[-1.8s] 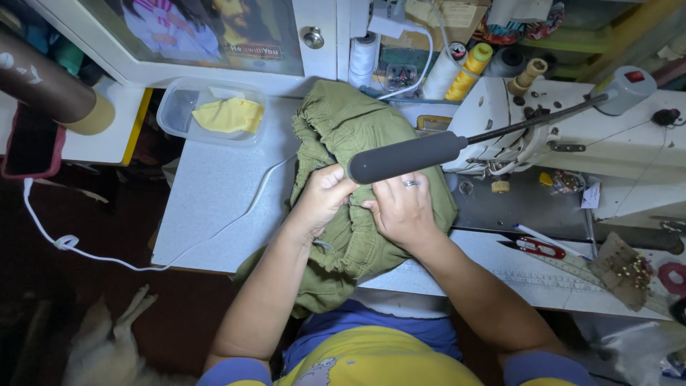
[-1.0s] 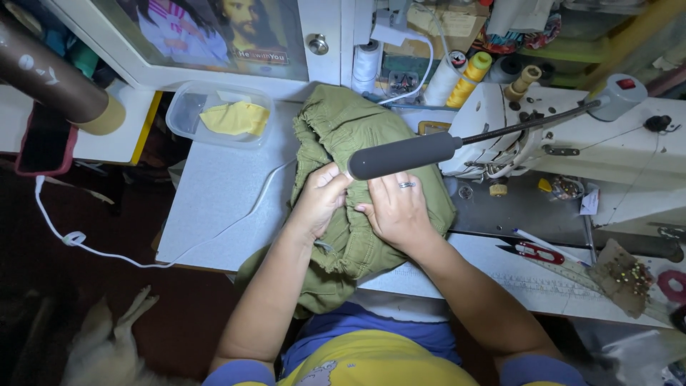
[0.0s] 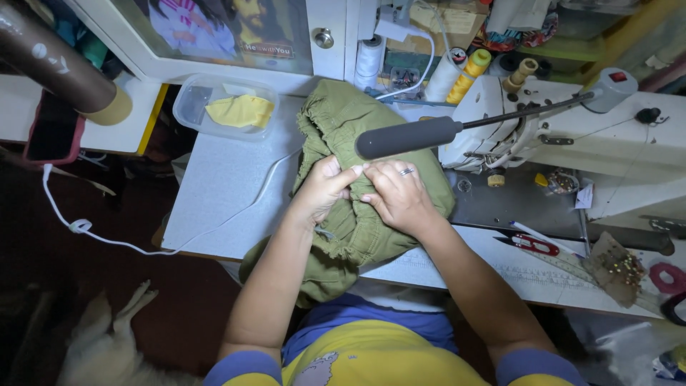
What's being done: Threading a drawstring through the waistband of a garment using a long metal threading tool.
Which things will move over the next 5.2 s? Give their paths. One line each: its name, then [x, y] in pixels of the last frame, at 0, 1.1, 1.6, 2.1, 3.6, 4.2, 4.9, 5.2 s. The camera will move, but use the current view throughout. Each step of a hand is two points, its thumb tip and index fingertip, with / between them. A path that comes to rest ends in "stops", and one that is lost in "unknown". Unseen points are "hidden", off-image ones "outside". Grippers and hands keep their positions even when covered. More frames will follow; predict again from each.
olive green garment with gathered waistband: [358, 195] [362, 198] [374, 207] [368, 197] [355, 198] stops
left hand: [361, 170]/[364, 156] [342, 146]/[342, 140] [377, 181]/[382, 172] [359, 178]/[367, 170] [344, 182]/[347, 170] [350, 178]/[357, 164] [333, 166]/[345, 154] [344, 175]/[351, 164]
right hand: [360, 197]/[364, 170] [370, 244]/[373, 226] [391, 237]/[398, 208] [364, 217]/[372, 178] [353, 209]/[357, 185] [352, 214]/[357, 171] [347, 211]/[351, 171] [348, 212]/[354, 179]

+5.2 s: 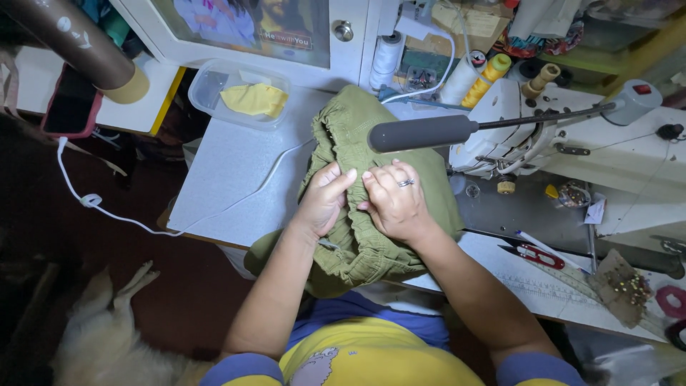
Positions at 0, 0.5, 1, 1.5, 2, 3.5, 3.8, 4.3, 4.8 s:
olive green garment with gathered waistband: [358, 195] [356, 195] [358, 198] [358, 197] [362, 198] [373, 210] [375, 202] [381, 199] [372, 199]
left hand: [354, 170]/[362, 160] [351, 166]/[353, 154] [359, 176]/[361, 160] [349, 171]/[352, 158] [356, 182]/[357, 175] [350, 149]/[348, 131] [348, 133]/[345, 114] [355, 115]/[352, 110] [398, 226]/[404, 218]
right hand: [355, 208]/[364, 175] [352, 206]/[360, 181] [356, 210]/[365, 167] [356, 208]/[363, 181] [360, 207]/[370, 181] [383, 282]/[391, 237] [383, 271]/[387, 239] [390, 268]/[392, 239] [392, 280]/[397, 271]

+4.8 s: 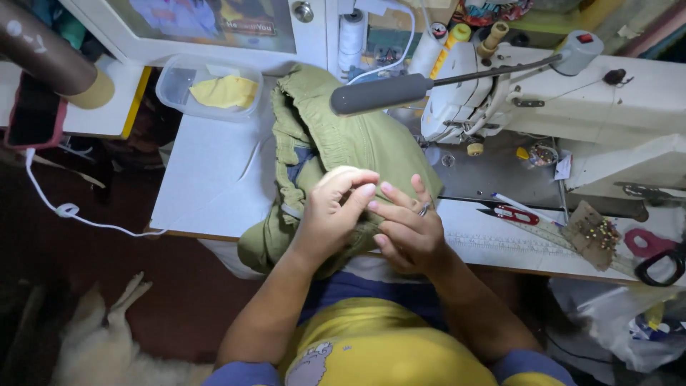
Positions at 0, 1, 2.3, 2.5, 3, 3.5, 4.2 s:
olive green garment with gathered waistband: [348, 159] [348, 159] [348, 159] [348, 159] [348, 159] [348, 159] [346, 179]
left hand: [373, 184]/[377, 176] [367, 199]/[366, 190] [346, 180]/[347, 169] [315, 178]/[333, 197] [351, 192]/[360, 196] [339, 193]/[333, 187] [342, 117]/[333, 108]
right hand: [374, 239]/[378, 231] [374, 260]/[382, 243] [405, 223]/[401, 232] [431, 186]/[420, 210] [412, 202]/[409, 221] [361, 221]/[372, 226] [348, 154]/[353, 129]

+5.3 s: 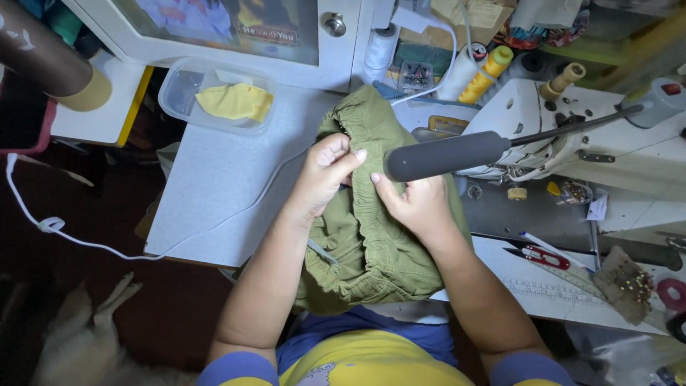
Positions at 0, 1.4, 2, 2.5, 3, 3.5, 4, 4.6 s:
left hand: [359, 151]/[356, 155] [362, 153]/[361, 157] [366, 165]/[368, 151] [367, 166]/[372, 156] [353, 147]/[354, 154] [370, 163]/[374, 158] [371, 162]/[370, 148] [367, 163]/[366, 165]
right hand: [378, 174]/[388, 167] [367, 193]/[375, 151] [364, 198]/[373, 154] [362, 194]/[375, 155] [360, 193]/[363, 157] [364, 198]/[371, 166] [365, 190]/[372, 150] [361, 193]/[368, 171]

